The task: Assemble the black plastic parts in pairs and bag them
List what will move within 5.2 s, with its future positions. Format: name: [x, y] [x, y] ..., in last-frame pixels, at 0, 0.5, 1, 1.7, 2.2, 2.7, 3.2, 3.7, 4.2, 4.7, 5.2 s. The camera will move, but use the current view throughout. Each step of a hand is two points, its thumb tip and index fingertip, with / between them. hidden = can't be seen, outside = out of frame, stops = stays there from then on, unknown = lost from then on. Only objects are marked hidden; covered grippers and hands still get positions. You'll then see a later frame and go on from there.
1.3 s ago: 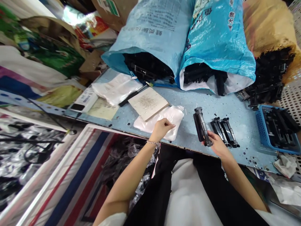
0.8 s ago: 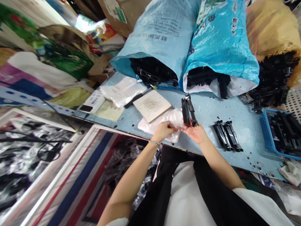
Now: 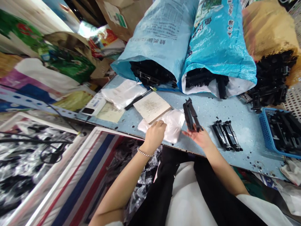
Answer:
black plastic part pair: [191, 116] [181, 131] [187, 128] hidden hidden hidden hidden hidden hidden hidden hidden
black plastic part pair: [221, 136] [221, 136] [221, 136] [216, 130] [199, 134] [193, 113] [188, 135] [171, 130] hidden hidden hidden
black plastic part pair: [232, 136] [232, 136] [232, 136] [232, 136] [232, 136] [232, 136] [232, 136] [232, 136] [222, 133] [214, 133] [195, 122]
small clear plastic bag: [171, 124] [172, 124] [180, 123] hidden hidden hidden hidden hidden hidden hidden hidden
small clear plastic bag: hidden hidden hidden hidden [173, 122] [173, 124] [173, 125] [169, 128] hidden hidden hidden
left hand: [162, 128]/[167, 127] [163, 132]/[164, 117] [173, 145]/[180, 133] [143, 176]/[145, 177] [176, 130]/[176, 131] [174, 127]/[173, 128] [165, 127]/[172, 118] [170, 157]/[178, 147] unknown
right hand: [193, 126]/[192, 127] [184, 139]/[181, 140] [189, 137]/[185, 138] [214, 135]/[211, 128] [206, 137]/[205, 133] [192, 121]/[192, 123] [191, 139]/[188, 142] [181, 147]/[178, 143] [218, 138]/[210, 136] [213, 138]/[218, 143] [196, 126]/[193, 130]

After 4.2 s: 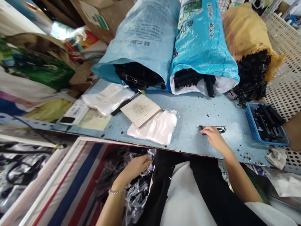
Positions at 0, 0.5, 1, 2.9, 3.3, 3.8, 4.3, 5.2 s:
black plastic part pair: [213, 129] [205, 130] [185, 121] hidden hidden hidden hidden hidden
black plastic part pair: hidden hidden hidden hidden [177, 123] [190, 128] [187, 128] [196, 131]
right hand: [209, 135]/[202, 134] [205, 135]/[210, 140] [187, 126]/[185, 129] [188, 82]/[184, 73] [181, 117]/[179, 120] [198, 118]/[196, 128] [189, 143]/[191, 143] [199, 121]/[198, 117]

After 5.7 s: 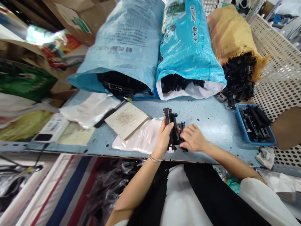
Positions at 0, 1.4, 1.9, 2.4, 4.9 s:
black plastic part pair: hidden hidden hidden [168, 129] [176, 132]
black plastic part pair: hidden [176, 126] [174, 132] [184, 135] [184, 135]
black plastic part pair: [170, 127] [189, 140] stops
black plastic part pair: [182, 136] [196, 142] stops
left hand: [176, 123]/[174, 120] [176, 124]/[181, 120] [176, 125]/[172, 118] [169, 124]/[169, 123] [169, 118]/[170, 114]
right hand: [179, 140]/[180, 137] [187, 135]/[185, 138] [182, 127]/[183, 129] [176, 121]/[179, 127] unknown

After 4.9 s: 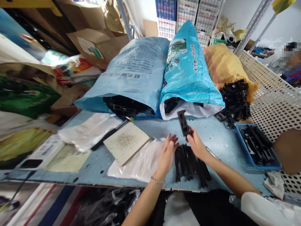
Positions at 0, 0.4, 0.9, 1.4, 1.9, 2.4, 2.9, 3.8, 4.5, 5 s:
black plastic part pair: hidden [184, 160] [168, 164] [178, 162] [169, 205] [175, 149] [162, 142] [168, 157] [135, 200] hidden
black plastic part pair: [180, 163] [180, 163] [180, 163] [180, 163] [180, 163] [180, 163] [180, 163] [180, 163] [180, 163] [177, 154]
black plastic part pair: [204, 168] [204, 168] [204, 168] [210, 155] [207, 163] stops
small clear plastic bag: hidden hidden hidden hidden hidden [153, 158] [149, 162] [151, 161] [136, 196] hidden
left hand: [172, 143]/[173, 137] [189, 155]/[186, 155] [172, 155]/[172, 155] [179, 155]/[177, 153] [180, 179]/[189, 199] [158, 160]/[156, 165] [154, 162]/[151, 161] [140, 165]/[149, 154] outside/[138, 213] [160, 171]/[157, 170]

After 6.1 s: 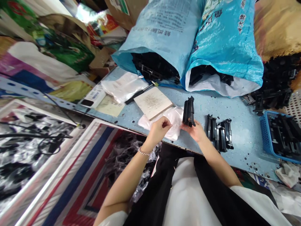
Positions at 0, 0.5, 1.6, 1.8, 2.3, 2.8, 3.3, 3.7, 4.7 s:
black plastic part pair: [189, 112] [189, 112] [122, 152] hidden hidden hidden hidden hidden hidden
black plastic part pair: [212, 128] [212, 128] [212, 129] [206, 128] [199, 116] [190, 113] [191, 128] [181, 124] hidden
black plastic part pair: [221, 137] [221, 137] [221, 137] [221, 137] [221, 137] [221, 137] [221, 137] [221, 137] [210, 132]
small clear plastic bag: [172, 122] [172, 122] [115, 153] hidden hidden hidden hidden hidden hidden
left hand: [171, 125]/[169, 126] [166, 125]/[172, 126] [139, 147]/[141, 143] [175, 131]/[172, 129] [175, 125]/[173, 128] [175, 125]/[171, 126] [163, 124]/[171, 120] [180, 143]/[192, 132] [175, 129]/[173, 131]
right hand: [187, 120]/[187, 120] [187, 119]/[188, 121] [213, 134]/[217, 132] [208, 133]/[211, 131] [199, 123]/[198, 126] [190, 119]/[190, 120] [191, 134]/[187, 136] [180, 133]/[180, 135] [210, 138]/[209, 137]

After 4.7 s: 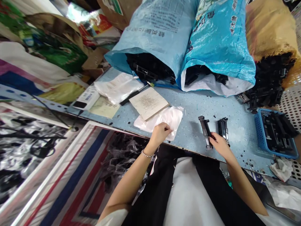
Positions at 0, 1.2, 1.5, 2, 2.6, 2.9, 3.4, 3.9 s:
black plastic part pair: [206, 131] [182, 141] [173, 127] [118, 150] hidden hidden hidden hidden
black plastic part pair: [223, 129] [223, 129] [223, 129] [223, 131] [212, 124] [197, 116] [183, 117] [168, 126]
small clear plastic bag: [170, 121] [170, 120] [173, 123] [112, 149] hidden hidden hidden hidden
left hand: [171, 129]/[169, 131] [160, 132]/[166, 119] [174, 151]/[187, 139] [134, 143]/[136, 139] [171, 125]/[167, 128] [171, 125]/[169, 127] [156, 125]/[163, 122] [167, 144]/[176, 128]
right hand: [207, 136]/[206, 136] [186, 142]/[181, 148] [176, 138]/[174, 138] [220, 126]/[222, 122] [213, 131]/[217, 126] [198, 123]/[198, 123] [184, 126]/[183, 125] unknown

